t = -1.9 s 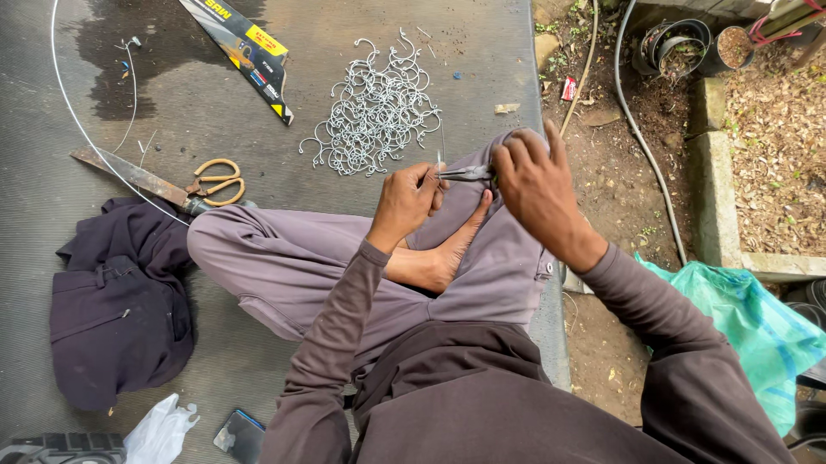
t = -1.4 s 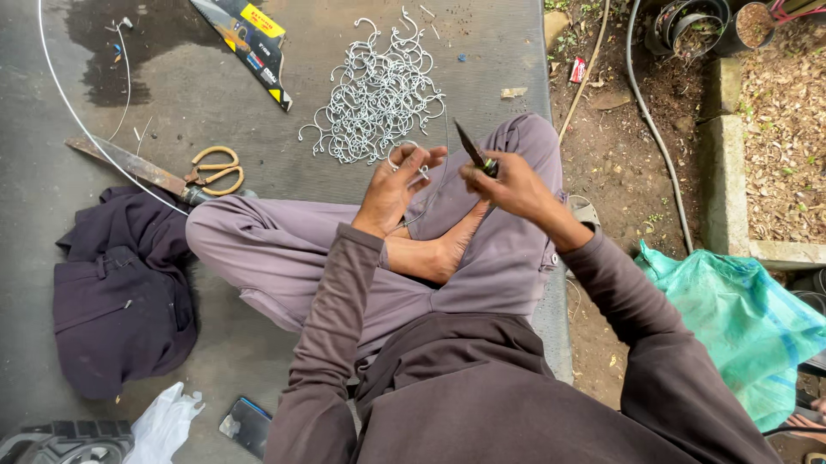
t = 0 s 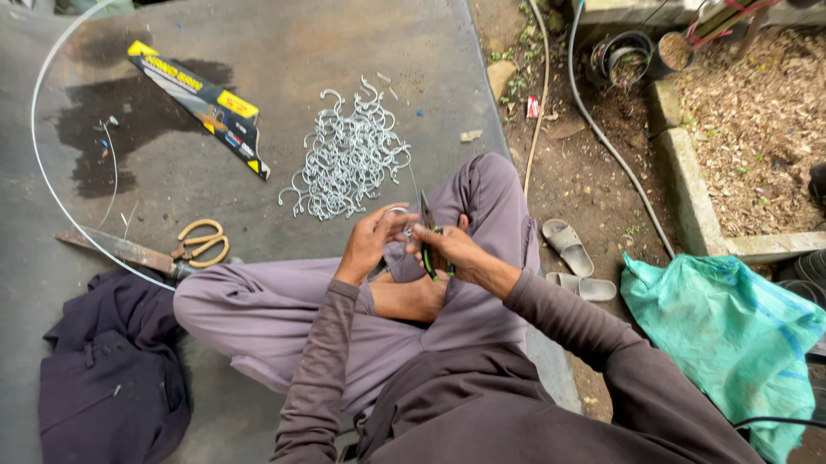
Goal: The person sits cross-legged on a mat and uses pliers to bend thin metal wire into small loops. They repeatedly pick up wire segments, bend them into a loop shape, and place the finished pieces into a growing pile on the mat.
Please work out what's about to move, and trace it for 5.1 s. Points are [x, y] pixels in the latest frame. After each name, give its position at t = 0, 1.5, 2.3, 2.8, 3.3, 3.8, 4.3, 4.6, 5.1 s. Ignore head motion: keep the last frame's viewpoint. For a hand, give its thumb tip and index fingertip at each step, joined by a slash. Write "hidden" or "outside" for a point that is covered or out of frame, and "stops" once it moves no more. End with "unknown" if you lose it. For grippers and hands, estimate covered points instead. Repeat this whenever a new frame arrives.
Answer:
green-and-black needle-nose pliers: [429, 235] [446, 256] [464, 246] [489, 245] [480, 222] [480, 198] [477, 208] [472, 212] [469, 206]
short thin silver wire piece: hidden hidden [436, 224] [451, 216] [448, 198] [447, 182] [446, 190] [439, 189] [434, 187]
left hand: [394, 207]/[408, 200] [428, 221]/[435, 214] [439, 227]/[440, 233] [441, 210]/[431, 225] [438, 194]/[434, 220] [435, 189]/[432, 219] [436, 186]/[432, 219] [426, 191]/[435, 215] [427, 195]/[436, 217]
right hand: [414, 224]/[407, 242] [443, 254]/[436, 272] [460, 266]/[468, 268] [496, 270]/[506, 261] [487, 221]/[492, 215] [494, 194]/[497, 189] [490, 205]/[489, 194] [476, 209]/[479, 199] [470, 205]/[475, 194]

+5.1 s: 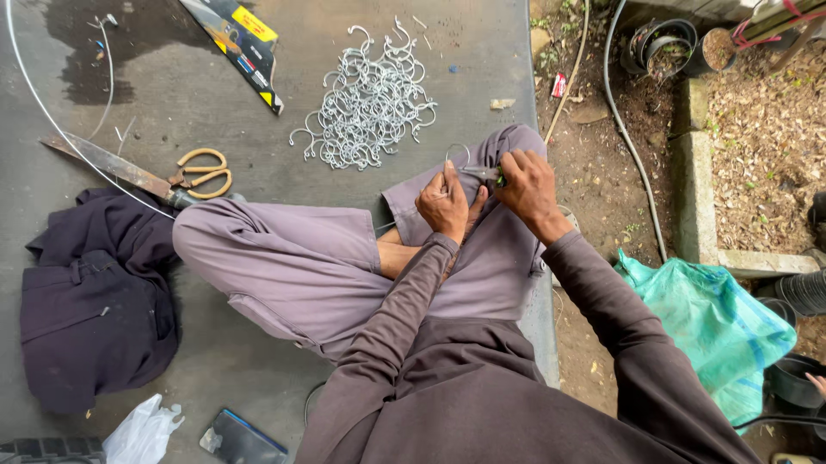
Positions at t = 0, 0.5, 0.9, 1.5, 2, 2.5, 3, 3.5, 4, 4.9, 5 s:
green-and-black needle-nose pliers: [493, 175] [490, 180] [467, 193] [466, 189] [459, 169] [458, 195] [455, 210] [452, 215] [462, 208] [456, 201] [456, 202]
short thin silver wire piece: [461, 150] [447, 139] [443, 146] [438, 144] [424, 144] [432, 163] [426, 200] [403, 209] [408, 198] stops
left hand: [452, 157]/[457, 182] [433, 166]/[441, 172] [430, 180]/[439, 181] [427, 178]/[433, 180] [414, 165]/[422, 169] [412, 182]/[408, 168] [403, 197]/[408, 174] [413, 203]/[412, 176] [410, 192]/[413, 165] [417, 196]/[421, 172] [416, 196]/[420, 173]
right hand: [493, 175]/[503, 164] [483, 184]/[500, 176] [459, 204]/[477, 197] [456, 209]/[468, 185] [472, 181]/[471, 141] [484, 221]/[483, 200] [474, 246]/[467, 235] [481, 235]/[455, 231] [478, 225]/[481, 204] [480, 208]/[483, 197] [482, 215]/[483, 199]

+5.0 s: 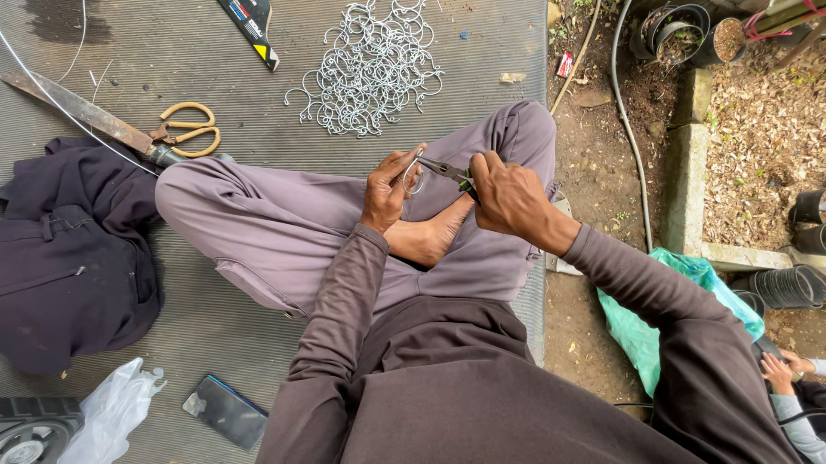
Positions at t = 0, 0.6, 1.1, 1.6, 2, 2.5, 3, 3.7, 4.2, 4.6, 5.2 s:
green-and-black needle-nose pliers: [460, 177] [443, 197] [468, 226] [468, 226] [468, 226] [468, 226] [450, 222] [458, 167] [432, 159] [435, 157] [402, 161]
short thin silver wire piece: [413, 175] [428, 136] [441, 154] [433, 141] [433, 157] [436, 157] [415, 155] [407, 145] [398, 153] [395, 152] [375, 148]
left hand: [417, 168]/[423, 144] [412, 165]/[418, 148] [428, 160]/[430, 160] [429, 158]/[432, 162] [436, 181]/[439, 176] [437, 180]/[435, 142] [423, 128]/[431, 121] [405, 124]/[412, 119] [398, 128]/[408, 119] [392, 127]/[403, 117] [397, 134]/[407, 121]
right hand: [485, 193]/[487, 176] [456, 229]/[441, 220] [464, 179]/[462, 146] [443, 135]/[428, 139] [439, 156]/[433, 153] [449, 155]/[449, 149] [459, 239]/[461, 207] [467, 175]/[469, 165] [451, 164]/[445, 141] [452, 160]/[448, 136] [423, 163]/[420, 146]

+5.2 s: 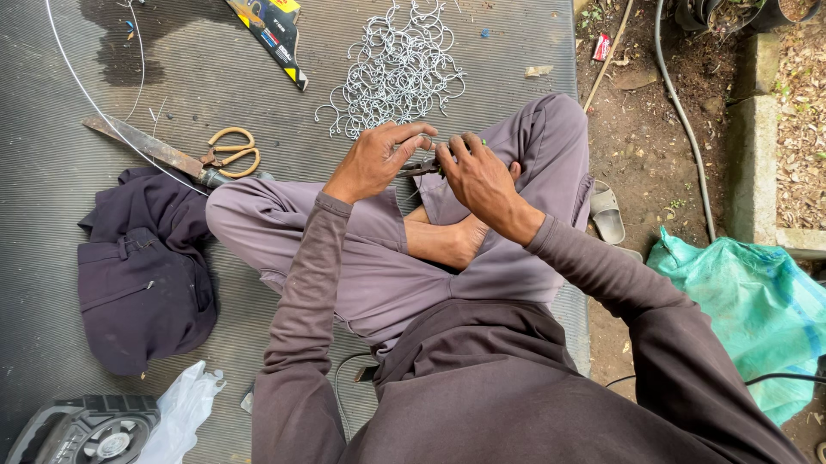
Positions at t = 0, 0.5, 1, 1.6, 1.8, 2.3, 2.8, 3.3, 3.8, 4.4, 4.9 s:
green-and-black needle-nose pliers: [430, 166] [423, 169] [430, 155] [453, 140] [458, 137] [466, 141] [466, 163] [469, 172] [475, 159] [472, 176] [481, 160]
short thin silver wire piece: [403, 156] [396, 159] [408, 138] [397, 111] [409, 112] [419, 124] [425, 145] [431, 154] [420, 151] [445, 164] [452, 168]
left hand: [422, 141]/[432, 128] [411, 142]/[424, 130] [404, 116]/[418, 110] [375, 105]/[391, 96] [383, 107]/[398, 97] [395, 115]/[412, 107] [408, 129]/[425, 128] [412, 140]/[427, 139] [406, 135]/[408, 134] [437, 175]/[441, 157] [427, 156]/[435, 139]
right hand: [452, 167]/[448, 149] [446, 163]/[444, 152] [442, 137]/[454, 135] [463, 154]/[460, 123] [472, 150]/[470, 117] [479, 143]/[479, 113] [468, 162]/[471, 145] [465, 164]/[473, 156] [454, 164]/[443, 167] [458, 178]/[456, 187] [481, 170]/[487, 144]

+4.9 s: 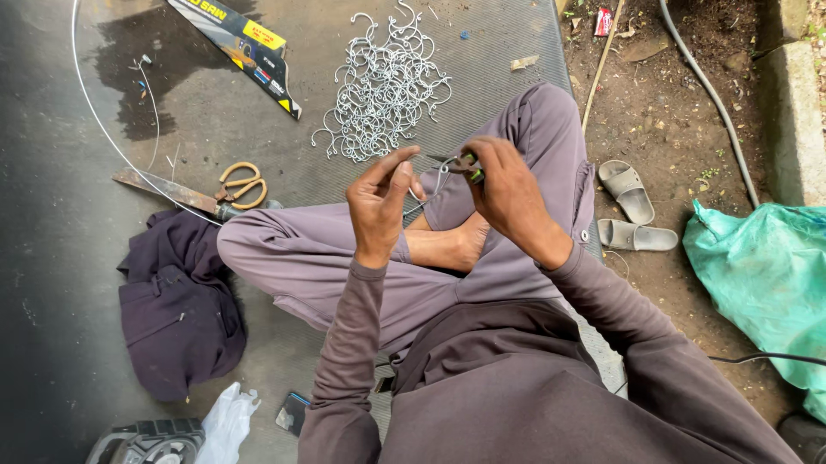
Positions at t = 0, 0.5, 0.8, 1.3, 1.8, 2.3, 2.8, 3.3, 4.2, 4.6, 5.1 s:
green-and-black needle-nose pliers: [463, 165] [471, 158] [472, 159] [467, 166] [471, 186] [506, 270] [499, 266] [484, 202] [479, 193] [491, 179] [466, 172]
short thin silver wire piece: [438, 175] [445, 183] [445, 180] [429, 195] [413, 202] [434, 290] [421, 269] [438, 171] [457, 165] [456, 158] [395, 152]
left hand: [410, 168]/[417, 150] [424, 171]/[435, 152] [427, 176]/[433, 158] [421, 182]/[431, 169] [416, 180]/[416, 158] [452, 262]/[470, 248] [442, 232]/[442, 217] [429, 186]/[427, 178] [432, 163]/[418, 190] [431, 165]/[423, 193] [417, 162]/[433, 164]
right hand: [469, 173]/[469, 147] [484, 159]/[485, 133] [479, 150]/[488, 134] [474, 149]/[483, 139] [463, 209]/[475, 193] [522, 278]/[547, 294] [511, 282]/[509, 300] [477, 228]/[484, 232] [471, 184]/[481, 175] [481, 146]/[497, 145] [446, 190]/[449, 194]

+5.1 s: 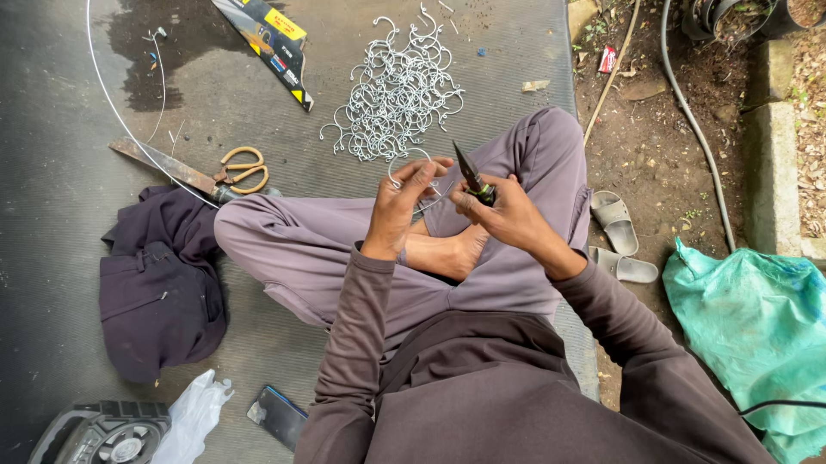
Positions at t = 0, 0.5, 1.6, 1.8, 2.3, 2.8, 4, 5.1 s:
green-and-black needle-nose pliers: [475, 183] [468, 187] [465, 201] [470, 194] [451, 173] [491, 185] [507, 205] [500, 205]
short thin silver wire piece: [409, 155] [419, 170] [421, 176] [433, 167] hidden hidden hidden hidden
short thin silver wire piece: hidden hidden hidden hidden hidden hidden [473, 166] [453, 192]
left hand: [429, 167]/[444, 172] [383, 142]/[433, 163] [380, 140]/[435, 181] [368, 147]/[423, 138] [397, 184]/[393, 179] [419, 204]/[421, 199] [462, 187]/[468, 170] [463, 188]/[459, 183]
right hand: [453, 198]/[456, 202] [444, 203]/[445, 201] [439, 215]/[442, 216] [446, 205]/[447, 208] [430, 177]/[431, 186] [472, 183]/[467, 182] [504, 207]/[487, 222] [494, 205]/[488, 223]

